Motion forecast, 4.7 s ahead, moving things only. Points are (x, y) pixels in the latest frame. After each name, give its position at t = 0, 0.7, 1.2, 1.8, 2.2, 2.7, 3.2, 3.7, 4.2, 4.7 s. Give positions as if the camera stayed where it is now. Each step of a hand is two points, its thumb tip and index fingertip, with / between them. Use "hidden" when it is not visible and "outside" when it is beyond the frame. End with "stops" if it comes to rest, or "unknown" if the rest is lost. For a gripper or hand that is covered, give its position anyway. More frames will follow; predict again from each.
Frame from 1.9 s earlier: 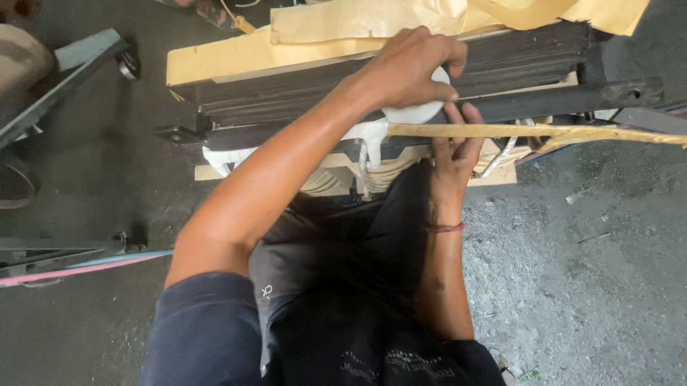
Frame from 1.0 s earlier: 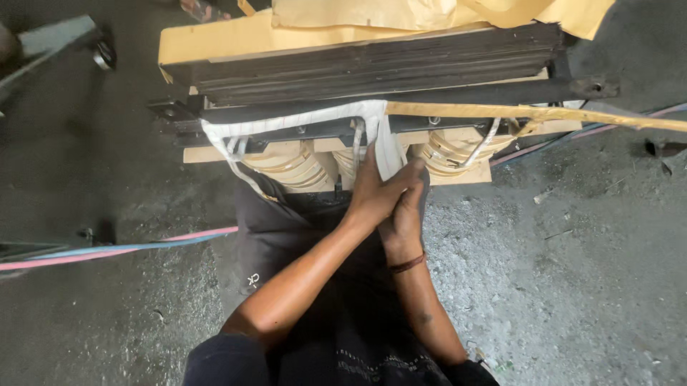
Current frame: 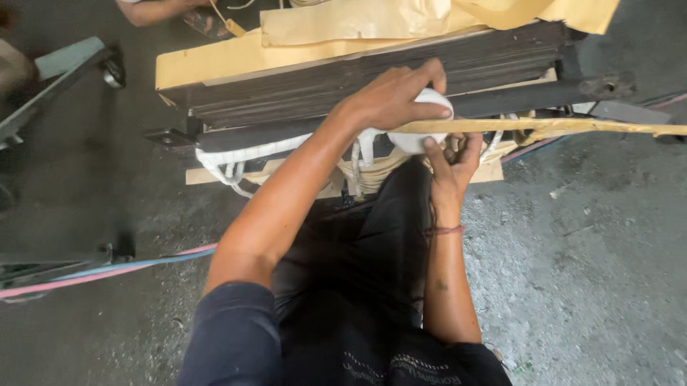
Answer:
roll of white cloth tape: (421, 121) (404, 141) (384, 160) (431, 135) (413, 172) (394, 162) (453, 83) (429, 171) (417, 154) (396, 189)
left hand: (441, 114)/(430, 92) (432, 139)/(404, 122) (393, 162)/(376, 123) (473, 121)/(457, 95) (420, 160)/(404, 149) (408, 167)/(394, 138) (471, 91)/(464, 61) (471, 108)/(461, 100) (434, 157)/(424, 129) (407, 187)/(401, 160)
right hand: (429, 136)/(461, 113) (437, 159)/(415, 143) (402, 184)/(383, 176) (443, 137)/(466, 118) (427, 172)/(409, 164) (408, 188)/(385, 167) (466, 134)/(476, 121) (439, 166)/(433, 162) (441, 186)/(416, 181) (366, 268)/(371, 258)

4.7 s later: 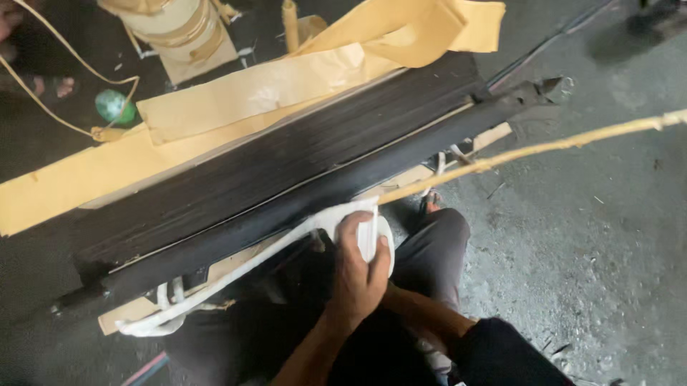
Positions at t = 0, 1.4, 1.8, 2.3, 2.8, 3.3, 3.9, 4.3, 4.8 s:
roll of white cloth tape: (371, 242) (359, 242) (347, 230) (336, 260) (337, 256) (377, 312) (373, 199) (383, 210) (359, 220)
left hand: (381, 236)/(366, 210) (373, 242)/(343, 220) (360, 233)/(336, 208) (347, 262)/(325, 236) (352, 262)/(320, 244) (378, 296)/(364, 301) (410, 191)/(410, 165) (382, 240)/(376, 236) (385, 228)/(359, 212)
right hand: (345, 298)/(345, 284) (371, 244)/(350, 234) (365, 255)/(345, 250) (354, 227)/(339, 218) (355, 253)/(341, 235) (407, 277)/(353, 255) (380, 207)/(397, 168) (387, 218)/(390, 192) (387, 228)/(355, 219)

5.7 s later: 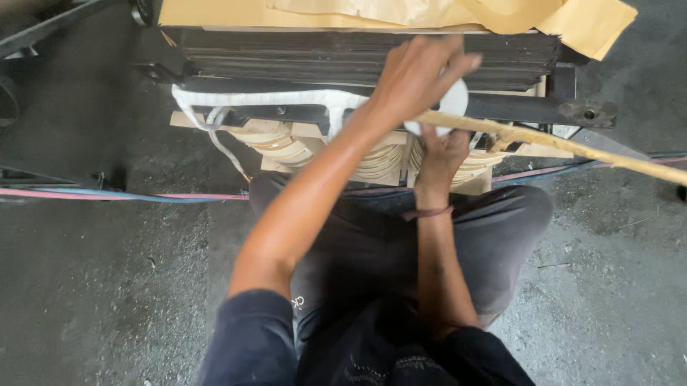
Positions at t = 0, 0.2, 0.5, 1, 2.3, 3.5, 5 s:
roll of white cloth tape: (440, 106) (416, 142) (395, 138) (362, 172) (392, 135) (423, 129) (420, 144)
left hand: (480, 67)/(451, 63) (405, 116)/(394, 106) (404, 127)/(398, 109) (377, 165)/(357, 136) (406, 144)/(396, 122) (440, 130)/(427, 109) (441, 133)/(430, 122)
right hand: (422, 122)/(447, 103) (413, 145)/(411, 135) (411, 149)/(392, 136) (377, 181)/(361, 177) (408, 165)/(388, 146) (435, 147)/(412, 135) (438, 157)/(413, 153)

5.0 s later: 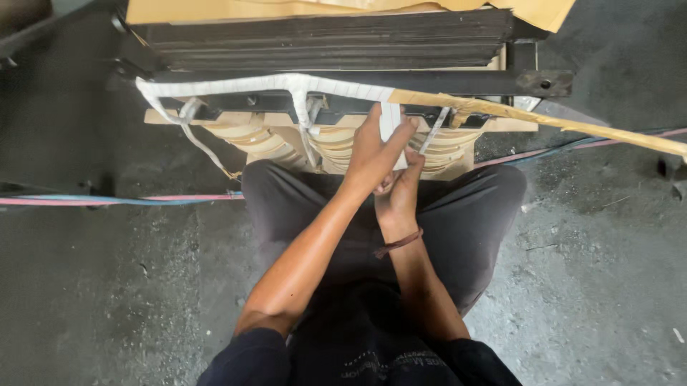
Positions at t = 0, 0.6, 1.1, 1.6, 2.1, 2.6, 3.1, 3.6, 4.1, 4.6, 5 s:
roll of white cloth tape: (392, 136) (400, 78) (413, 119) (406, 134) (407, 129) (420, 119) (428, 112) (431, 129) (406, 149) (419, 143) (459, 119)
left hand: (407, 122)/(398, 114) (406, 82)/(397, 50) (461, 48)/(441, 38) (413, 124)/(399, 114) (411, 135)/(399, 93) (425, 70)/(432, 56) (456, 108)/(458, 102) (500, 91)/(470, 96) (407, 146)/(394, 116) (429, 132)/(412, 123) (407, 116)/(423, 120)
right hand: (413, 148)/(389, 147) (406, 153)/(382, 145) (409, 129)/(412, 122) (410, 140)/(396, 131) (393, 168)/(373, 156) (384, 142)/(417, 124) (380, 144)/(441, 132) (451, 129)/(444, 122) (427, 157)/(404, 148) (403, 151)/(422, 143) (476, 118)/(474, 127)

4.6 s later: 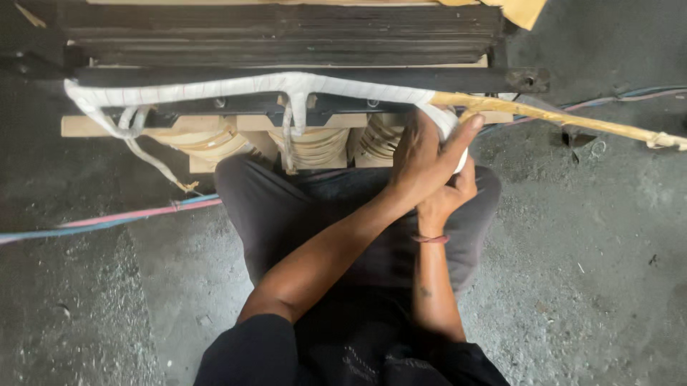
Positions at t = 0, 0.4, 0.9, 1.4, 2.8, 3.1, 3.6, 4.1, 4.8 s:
roll of white cloth tape: (451, 145) (505, 125) (456, 69) (457, 79) (434, 164) (500, 155) (527, 81) (505, 61) (435, 89)
left hand: (472, 138)/(441, 123) (443, 119)/(452, 120) (452, 126)/(422, 64) (445, 110)/(435, 86) (415, 154)/(423, 133) (474, 178)/(501, 149) (575, 87)/(536, 61) (548, 51)/(507, 47) (474, 66)/(409, 71)
right hand: (432, 153)/(450, 144) (526, 125)/(518, 133) (445, 58)/(447, 52) (448, 26)/(474, 17) (431, 163)/(439, 157) (497, 152)/(509, 141) (499, 168)/(499, 170) (411, 111)/(454, 100) (402, 115)/(421, 106)

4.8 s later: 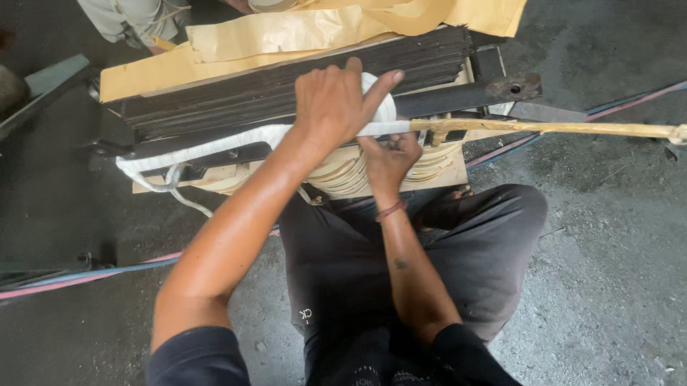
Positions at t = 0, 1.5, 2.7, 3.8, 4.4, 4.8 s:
roll of white cloth tape: (372, 103) (439, 189) (399, 101) (430, 178) (432, 60) (395, 139)
left hand: (397, 77)/(351, 90) (404, 122)/(414, 146) (368, 123)/(358, 111) (393, 183)/(392, 168) (406, 122)/(406, 121) (421, 165)/(379, 112)
right hand: (360, 131)/(377, 120) (431, 182)/(446, 173) (381, 117)/(379, 93) (433, 169)/(442, 161) (412, 59)/(449, 18) (376, 148)/(366, 103)

